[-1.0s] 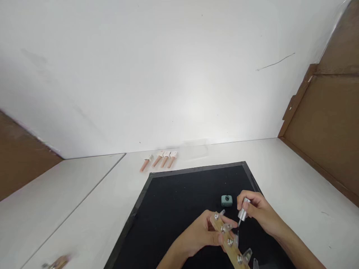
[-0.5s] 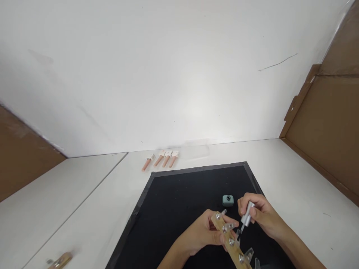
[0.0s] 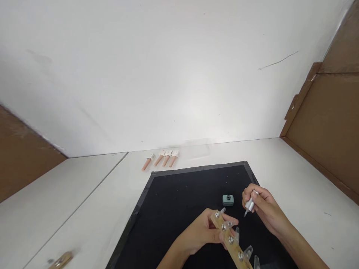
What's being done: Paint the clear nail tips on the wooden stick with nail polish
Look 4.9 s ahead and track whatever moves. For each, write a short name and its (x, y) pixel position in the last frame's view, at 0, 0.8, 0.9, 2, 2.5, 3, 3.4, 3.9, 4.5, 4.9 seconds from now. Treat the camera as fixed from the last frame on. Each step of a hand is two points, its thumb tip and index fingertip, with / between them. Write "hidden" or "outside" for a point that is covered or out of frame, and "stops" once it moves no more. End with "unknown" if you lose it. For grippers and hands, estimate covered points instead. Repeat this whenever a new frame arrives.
wooden stick with clear nail tips: (231, 241) (231, 240) (231, 240) (229, 229) (227, 225) (229, 225) (229, 226) stops
silver nail polish brush cap: (251, 203) (246, 208) (247, 205) (255, 190) (248, 205) (246, 206) (243, 200) (246, 202) (242, 202) (245, 202)
left hand: (226, 237)/(236, 225) (226, 236)/(236, 224) (226, 236)/(237, 224) (221, 221)/(231, 208) (221, 219)/(232, 208) (225, 219)/(236, 212) (223, 221)/(234, 208) (225, 223)/(234, 209) stops
right hand: (249, 189)/(247, 204) (243, 197)/(243, 208) (245, 194)/(244, 205) (254, 181)/(251, 192) (240, 198)/(243, 213) (235, 203)/(244, 218) (232, 195)/(240, 209) (238, 197)/(245, 212) (230, 198)/(241, 211) (235, 197)/(243, 211)

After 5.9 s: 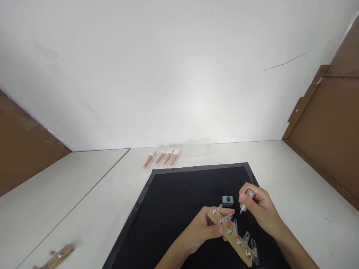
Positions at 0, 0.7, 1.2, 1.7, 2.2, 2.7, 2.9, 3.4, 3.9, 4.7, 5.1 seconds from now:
right hand: (237, 191)/(243, 207) (232, 200)/(241, 215) (233, 195)/(240, 208) (238, 194)/(241, 208) (239, 192)/(243, 206) (234, 204)/(239, 215) (233, 198)/(239, 210) (233, 204)/(239, 217) (232, 196)/(237, 210) (235, 198)/(240, 212) (240, 200)/(243, 212)

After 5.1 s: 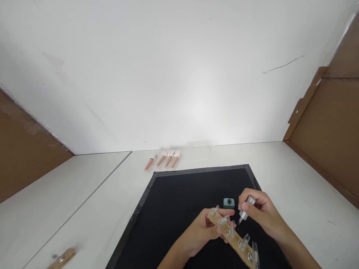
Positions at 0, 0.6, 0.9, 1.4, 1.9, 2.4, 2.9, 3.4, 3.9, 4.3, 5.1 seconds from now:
wooden stick with clear nail tips: (229, 237) (230, 238) (229, 235) (230, 237) (227, 227) (214, 205) (208, 196) stops
silver nail polish brush cap: (247, 208) (244, 205) (246, 214) (244, 210) (251, 191) (253, 187) (238, 192) (233, 196) (235, 193) (238, 190) (238, 191)
left hand: (222, 230)/(234, 213) (223, 231)/(233, 214) (222, 228)/(233, 211) (222, 232)/(234, 214) (221, 214)/(229, 205) (209, 202)/(209, 193) (203, 195)/(206, 182) (205, 197)/(207, 184) stops
right hand: (238, 202)/(242, 214) (235, 197)/(239, 210) (238, 209)/(240, 220) (234, 203)/(239, 216) (248, 182)/(245, 194) (250, 178)/(247, 189) (231, 191)/(232, 197) (229, 197)/(228, 202) (230, 193)/(229, 200) (232, 188)/(232, 196) (232, 189)/(232, 197)

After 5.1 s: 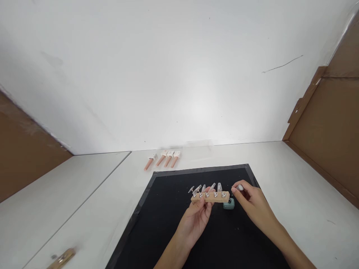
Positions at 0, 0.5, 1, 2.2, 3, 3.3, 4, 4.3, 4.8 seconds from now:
wooden stick with clear nail tips: (210, 197) (211, 197) (211, 197) (210, 197) (222, 212) (225, 213) stops
silver nail polish brush cap: (238, 190) (238, 190) (237, 191) (238, 189) (252, 185) (249, 197) (246, 204) (246, 201) (246, 199)
left hand: (205, 197)/(206, 183) (205, 198)/(207, 184) (205, 198)/(207, 183) (205, 197)/(206, 182) (221, 211)/(220, 201) (225, 217)/(225, 205) (228, 222)/(228, 206) (229, 224)/(229, 207) (228, 226)/(229, 209)
right hand: (232, 188)/(232, 196) (232, 188)/(233, 196) (232, 189)/(232, 198) (233, 186)/(232, 194) (253, 177)/(245, 185) (247, 187)/(244, 199) (237, 198)/(243, 209) (238, 195)/(243, 207) (239, 190)/(244, 204)

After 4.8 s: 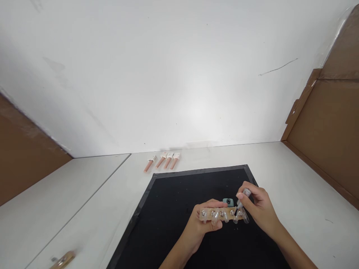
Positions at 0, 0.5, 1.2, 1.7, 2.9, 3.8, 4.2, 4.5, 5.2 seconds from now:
wooden stick with clear nail tips: (223, 214) (221, 215) (223, 214) (222, 215) (220, 214) (219, 218) stops
left hand: (225, 225)/(227, 208) (226, 226)/(226, 208) (226, 227)/(225, 208) (226, 227)/(225, 208) (220, 223)/(220, 203) (216, 221)/(217, 202) stops
right hand: (236, 190)/(241, 203) (238, 188)/(240, 200) (231, 200)/(238, 213) (236, 194)/(239, 206) (234, 198)/(237, 209) (246, 186)/(238, 196) (241, 197)/(237, 203) (240, 200)/(236, 208) (240, 198)/(237, 209)

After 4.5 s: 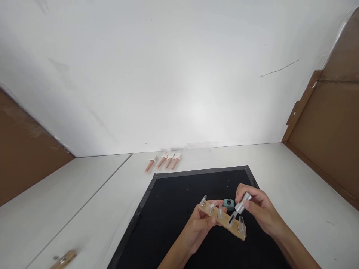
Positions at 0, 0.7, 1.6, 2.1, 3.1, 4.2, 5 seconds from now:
silver nail polish brush cap: (242, 203) (243, 203) (251, 197) (244, 210) stops
left hand: (218, 219)/(220, 202) (217, 218)/(221, 202) (217, 223)/(221, 206) (222, 222)/(225, 205) (224, 226)/(227, 206) stops
right hand: (242, 200)/(238, 207) (241, 198)/(239, 209) (249, 188)/(248, 199) (240, 204)/(241, 215) (243, 197)/(245, 210) (237, 207)/(243, 219) (239, 201)/(246, 215)

